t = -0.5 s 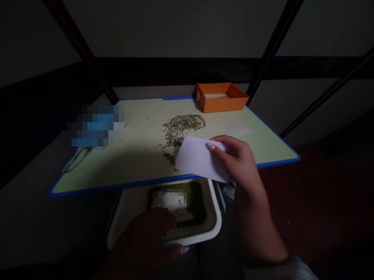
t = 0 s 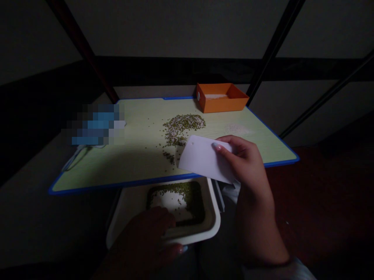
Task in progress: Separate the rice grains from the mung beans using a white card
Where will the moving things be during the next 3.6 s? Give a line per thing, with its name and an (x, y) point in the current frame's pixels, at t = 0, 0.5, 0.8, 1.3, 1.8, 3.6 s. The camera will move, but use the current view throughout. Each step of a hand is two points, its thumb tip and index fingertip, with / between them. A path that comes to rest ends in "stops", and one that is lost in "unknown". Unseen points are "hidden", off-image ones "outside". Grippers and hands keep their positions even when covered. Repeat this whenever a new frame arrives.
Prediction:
white plastic card: (206, 158) (220, 150) (199, 145) (178, 150) (184, 150) (213, 156)
right hand: (215, 145)/(213, 146) (231, 143)/(229, 143) (207, 140)/(201, 138) (188, 148)/(179, 144) (197, 148)/(188, 144) (223, 145)/(221, 147)

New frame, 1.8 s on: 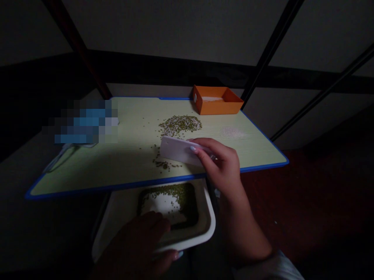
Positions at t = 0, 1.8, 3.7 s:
white plastic card: (182, 152) (211, 159) (236, 141)
right hand: (195, 150)/(187, 146) (221, 148)/(218, 149) (248, 132)/(247, 133)

